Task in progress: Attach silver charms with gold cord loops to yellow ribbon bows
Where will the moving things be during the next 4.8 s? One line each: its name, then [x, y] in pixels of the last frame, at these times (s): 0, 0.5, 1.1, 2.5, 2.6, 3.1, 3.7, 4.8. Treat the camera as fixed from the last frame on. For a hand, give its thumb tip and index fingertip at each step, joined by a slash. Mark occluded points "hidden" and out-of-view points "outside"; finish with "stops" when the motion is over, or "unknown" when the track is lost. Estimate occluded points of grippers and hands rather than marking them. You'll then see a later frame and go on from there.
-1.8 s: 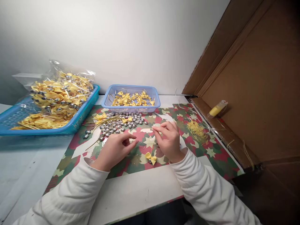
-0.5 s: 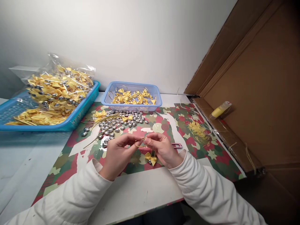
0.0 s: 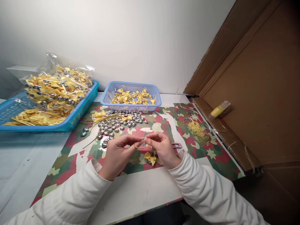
yellow ribbon bow with silver charm: [150, 159] [150, 159] [150, 159] [152, 159] [152, 160] [146, 148] [145, 145] [146, 151]
gold cord loop: [143, 144] [143, 143] [143, 146] [149, 141] [149, 141] [147, 145] [148, 145] [147, 141]
left hand: [141, 142]/[142, 142] [141, 141]/[140, 141] [142, 144]/[142, 144] [148, 156]/[147, 155] [148, 158]/[146, 157] [145, 146]/[142, 149] [143, 143]/[142, 143] [147, 148]/[144, 150]
right hand: [144, 139]/[147, 138] [146, 139]/[147, 144] [146, 143]/[148, 149] [153, 138]/[155, 145] [152, 139]/[155, 145] [150, 143]/[153, 149] [149, 141]/[150, 148] [150, 144]/[153, 152]

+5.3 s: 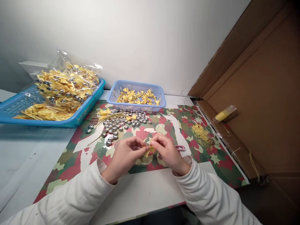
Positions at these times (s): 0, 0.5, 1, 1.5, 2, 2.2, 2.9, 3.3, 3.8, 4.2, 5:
yellow ribbon bow with silver charm: [150, 151] [146, 146] [142, 138] [141, 137] [141, 139] [142, 140] [143, 141] [144, 141] stops
gold cord loop: [147, 141] [154, 142] [149, 148] [145, 139] [137, 135] [135, 137] [141, 152] [141, 154] [141, 156] [140, 156] [137, 149]
left hand: [151, 147]/[145, 149] [146, 143]/[142, 147] [144, 136]/[137, 138] [141, 134]/[132, 132] [142, 137]/[131, 136] [142, 139]/[131, 138] [139, 144]/[132, 148] [140, 146]/[134, 150] [139, 147]/[134, 152] [140, 147]/[132, 151] [140, 142]/[131, 144]
right hand: [150, 140]/[152, 148] [178, 132]/[177, 139] [168, 144]/[165, 151] [152, 141]/[152, 146] [154, 144]/[152, 151] [154, 145]/[152, 150] [154, 147]/[153, 153] [155, 147]/[152, 154] [154, 147]/[152, 153] [155, 148]/[152, 154] [156, 148]/[153, 155]

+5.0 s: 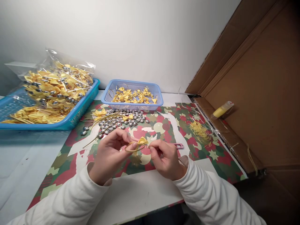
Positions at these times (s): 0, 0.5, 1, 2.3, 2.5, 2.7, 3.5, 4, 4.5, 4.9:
yellow ribbon bow with silver charm: [142, 142] [139, 143] [139, 143] [140, 146] [139, 145] [139, 146] [141, 152] [141, 149] [142, 153] [142, 158]
gold cord loop: [134, 149] [134, 136] [135, 136] [134, 140] [129, 137] [130, 139] [132, 147] [126, 151] stops
left hand: [136, 143]/[127, 145] [140, 140]/[130, 139] [140, 140]/[130, 138] [140, 144]/[134, 139] [140, 144]/[134, 140] [140, 144]/[134, 143] [142, 149]/[142, 148] [141, 145]/[133, 154] [139, 150]/[130, 156] [142, 155]/[130, 158]
right hand: [154, 148]/[151, 154] [152, 148]/[151, 155] [152, 148]/[152, 155] [149, 143]/[147, 149] [147, 144]/[144, 149] [147, 145]/[146, 149] [147, 145]/[145, 150] [148, 145]/[146, 150] [148, 146]/[147, 152] [148, 149]/[146, 156]

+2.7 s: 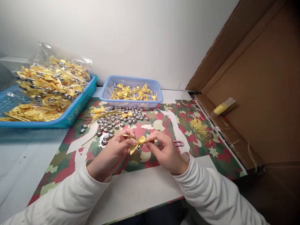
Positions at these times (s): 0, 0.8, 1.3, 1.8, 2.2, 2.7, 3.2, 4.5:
yellow ribbon bow with silver charm: [139, 144] [141, 149] [140, 147] [141, 150] [142, 156] [141, 149] [141, 148] [142, 144]
gold cord loop: [129, 136] [132, 145] [125, 149] stops
left hand: [139, 142]/[133, 140] [141, 146]/[142, 145] [140, 143]/[132, 152] [139, 148]/[129, 153] [142, 153]/[129, 156] [138, 150]/[128, 153] [138, 146]/[128, 153] [140, 142]/[132, 151]
right hand: [147, 143]/[145, 147] [147, 143]/[145, 148] [148, 142]/[146, 147] [147, 143]/[146, 150] [148, 147]/[146, 153] [150, 145]/[148, 150] stops

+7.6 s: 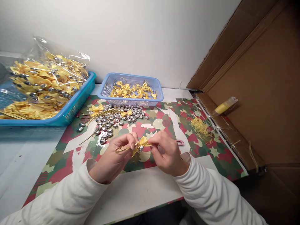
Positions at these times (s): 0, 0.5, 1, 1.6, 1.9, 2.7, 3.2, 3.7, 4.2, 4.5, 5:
left hand: [139, 142]/[130, 151] [140, 145]/[131, 152] [142, 146]/[131, 151] [141, 146]/[131, 152] [141, 145]/[132, 150] [141, 142]/[135, 149] [138, 141]/[133, 149] [141, 146]/[132, 151] [142, 147]/[131, 152] [143, 147]/[133, 152] [143, 143]/[136, 151]

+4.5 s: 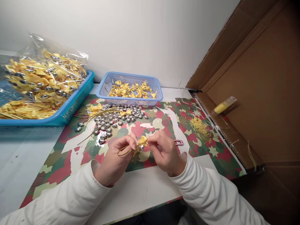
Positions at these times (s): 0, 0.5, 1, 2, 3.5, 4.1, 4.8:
gold cord loop: [125, 152] [128, 151] [130, 148] [132, 147] [128, 152] stops
left hand: [142, 147]/[132, 152] [142, 143]/[135, 150] [141, 142]/[136, 146] [142, 141]/[139, 145] [137, 142]/[136, 149] [138, 140]/[135, 149] [139, 140]/[135, 150]
right hand: [150, 141]/[147, 148] [150, 140]/[146, 146] [146, 142]/[145, 146] [146, 141]/[145, 145] [147, 139]/[146, 145] [146, 140]/[146, 146] [144, 140]/[144, 145]

